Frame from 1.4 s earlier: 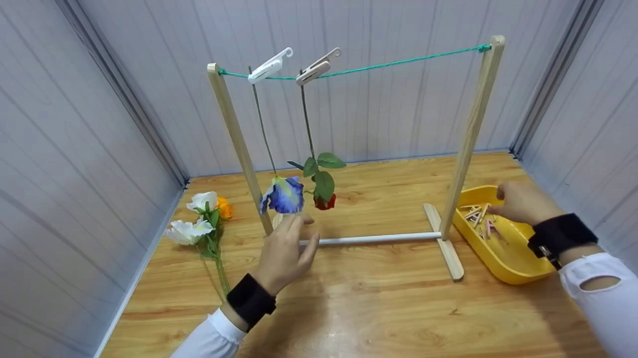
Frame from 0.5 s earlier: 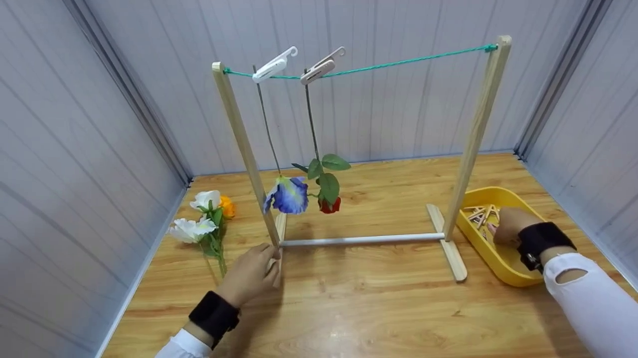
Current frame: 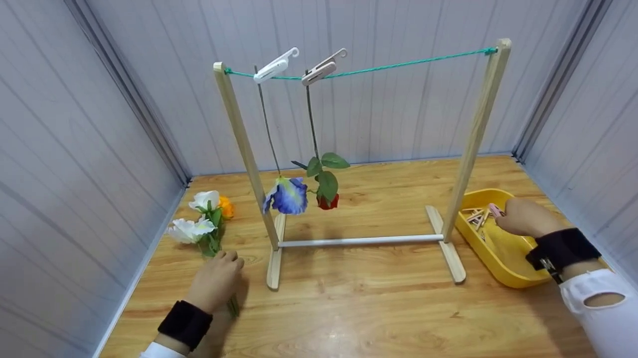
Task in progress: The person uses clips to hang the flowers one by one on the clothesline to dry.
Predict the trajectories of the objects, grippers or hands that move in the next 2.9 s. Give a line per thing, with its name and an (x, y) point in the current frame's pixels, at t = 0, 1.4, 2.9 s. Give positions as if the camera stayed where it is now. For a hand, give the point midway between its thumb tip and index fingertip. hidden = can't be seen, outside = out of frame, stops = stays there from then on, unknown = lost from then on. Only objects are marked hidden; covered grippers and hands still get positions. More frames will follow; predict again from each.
white rose with leafy stem: (212, 222) (223, 229) (257, 218)
pink clothes clip: (496, 212) (458, 238) (426, 221)
left hand: (233, 269) (244, 262) (259, 197)
right hand: (499, 219) (453, 244) (424, 227)

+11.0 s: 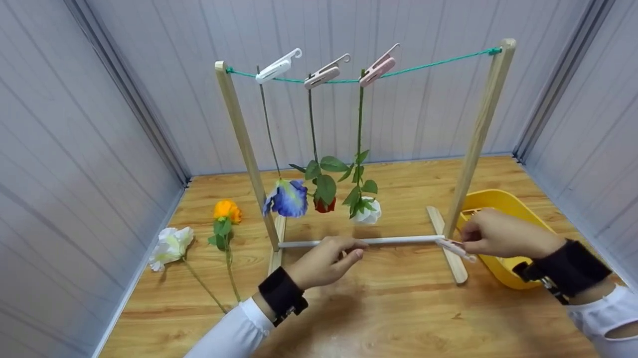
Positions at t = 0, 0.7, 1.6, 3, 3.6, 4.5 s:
orange rose with leafy stem: (223, 238) (223, 238) (223, 238) (223, 238) (227, 234) (265, 226)
pale blush clothes clip: (455, 248) (398, 265) (378, 256) (387, 260) (388, 260) (396, 247)
left hand: (364, 250) (383, 259) (370, 253) (237, 268) (240, 262) (279, 216)
right hand: (460, 249) (406, 258) (385, 256) (395, 266) (396, 266) (404, 255)

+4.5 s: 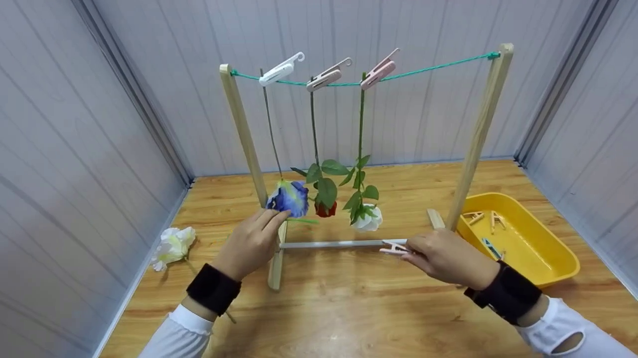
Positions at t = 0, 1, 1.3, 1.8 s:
orange rose with leafy stem: (267, 225) (328, 243) (354, 234) (394, 210)
pale blush clothes clip: (396, 248) (432, 175) (438, 156) (446, 125)
left hand: (280, 216) (347, 188) (370, 180) (405, 148)
right hand: (403, 255) (441, 185) (447, 165) (454, 132)

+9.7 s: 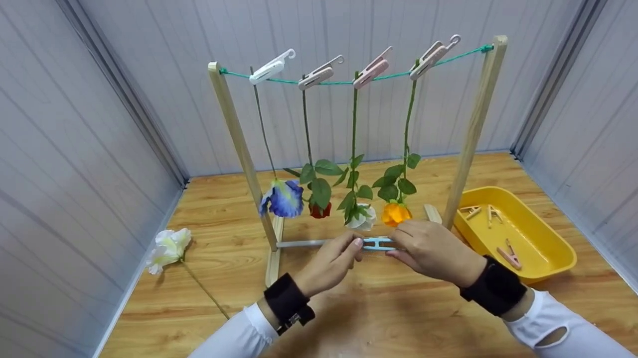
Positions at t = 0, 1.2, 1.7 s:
light blue clothes clip: (378, 244) (395, 240) (395, 241)
left hand: (360, 245) (226, 261) (219, 277)
right hand: (385, 246) (404, 245) (404, 247)

